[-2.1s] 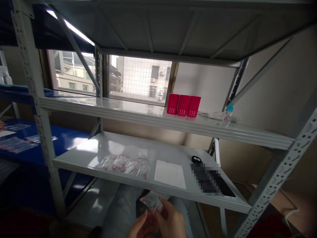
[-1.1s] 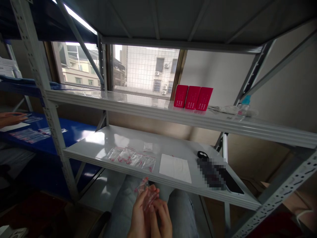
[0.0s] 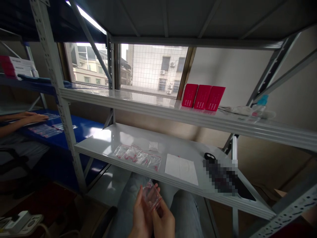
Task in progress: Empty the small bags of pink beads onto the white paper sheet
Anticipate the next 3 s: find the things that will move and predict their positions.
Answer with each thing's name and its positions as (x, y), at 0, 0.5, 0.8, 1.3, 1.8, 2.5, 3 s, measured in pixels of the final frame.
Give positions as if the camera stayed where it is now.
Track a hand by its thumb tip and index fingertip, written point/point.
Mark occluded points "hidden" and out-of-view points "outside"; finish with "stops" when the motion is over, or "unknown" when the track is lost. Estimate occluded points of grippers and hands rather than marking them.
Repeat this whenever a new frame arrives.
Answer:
small clear zip bag: (151, 196) (149, 196) (154, 199) (154, 174) (156, 144) stops
small clear zip bag: (155, 163) (155, 163) (155, 163) (155, 163) (155, 163) (156, 164) (161, 177)
left hand: (146, 186)/(152, 186) (152, 189)/(149, 184) (162, 197)/(157, 190) (156, 165)/(156, 164) (156, 138)/(153, 134) (158, 176)/(163, 173) (156, 178)/(152, 175)
right hand: (149, 203)/(153, 191) (162, 204)/(159, 201) unknown

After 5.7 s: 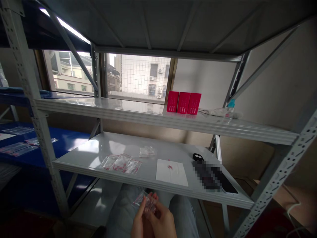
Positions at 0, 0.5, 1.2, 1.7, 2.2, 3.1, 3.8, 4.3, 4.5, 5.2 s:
small clear zip bag: (146, 201) (145, 200) (149, 154) (145, 152) stops
small clear zip bag: hidden hidden hidden hidden (130, 165) (133, 165) (150, 188) (150, 190) (150, 191) (152, 192)
left hand: (148, 198)/(152, 197) (151, 194)/(147, 190) (149, 150)/(149, 152) (133, 147)/(133, 146) (134, 169)/(136, 167) (135, 160)/(129, 168) (142, 181)/(143, 182) (151, 198)/(153, 195) (150, 195)/(153, 194) (152, 201)/(156, 194)

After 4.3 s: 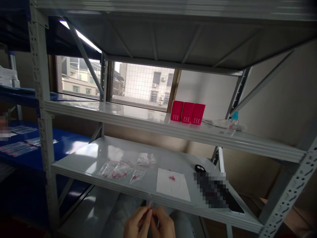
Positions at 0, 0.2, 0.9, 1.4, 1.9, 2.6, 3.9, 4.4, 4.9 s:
small clear zip bag: (150, 204) (150, 205) (152, 206) (153, 208) (150, 217) hidden (147, 216) (148, 158) (147, 160)
left hand: (151, 213)/(153, 210) (150, 209)/(153, 208) (152, 217)/(156, 208) (154, 211)/(154, 224) (145, 214)/(149, 225) (149, 214)/(152, 224) (157, 224)/(155, 215) (151, 154)/(149, 156) (141, 179)/(141, 174)
right hand: (149, 213)/(147, 220) (148, 213)/(147, 221) (153, 213)/(151, 218) (151, 217)/(151, 227) (152, 214)/(154, 226) (155, 227)/(150, 229) (155, 223)/(148, 222) (183, 184)/(183, 197) (171, 169)/(169, 173)

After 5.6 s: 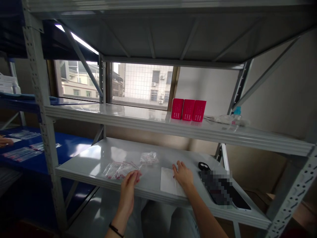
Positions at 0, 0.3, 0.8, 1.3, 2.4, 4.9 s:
small clear zip bag: (134, 175) (151, 182) (155, 206) (162, 207) (160, 206) (152, 202)
left hand: (137, 172)/(138, 171) (144, 180)/(145, 180) (150, 195)/(150, 208) (149, 204)/(149, 201) (163, 215)/(166, 212) (152, 194)/(154, 191)
right hand: (175, 164)/(176, 165) (159, 177)/(158, 181) (162, 203)/(159, 211) (165, 208)/(163, 215) (161, 211)/(160, 219) unknown

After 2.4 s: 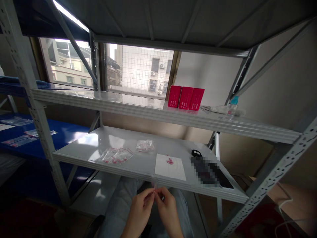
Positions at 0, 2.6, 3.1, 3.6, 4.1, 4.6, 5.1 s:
small clear zip bag: (154, 186) (147, 184) (144, 189) (153, 188) (146, 143) (147, 145) hidden
left hand: (156, 193)/(159, 191) (147, 177)/(149, 174) (143, 177)/(144, 177) (157, 180)/(156, 180) (149, 135)/(146, 137) (130, 152)/(129, 152) (129, 152)/(130, 154)

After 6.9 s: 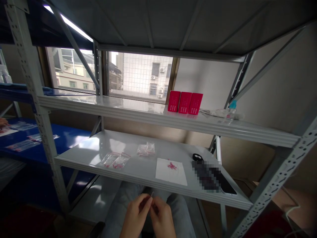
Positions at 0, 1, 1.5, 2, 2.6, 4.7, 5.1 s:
small clear zip bag: (151, 200) (150, 203) (151, 206) (151, 206) (148, 205) (154, 197) (149, 173)
left hand: (151, 199)/(153, 199) (150, 200)/(152, 207) (151, 201)/(152, 211) (151, 201)/(153, 208) (143, 201)/(146, 205) (159, 200)/(157, 193) (150, 170)/(150, 169)

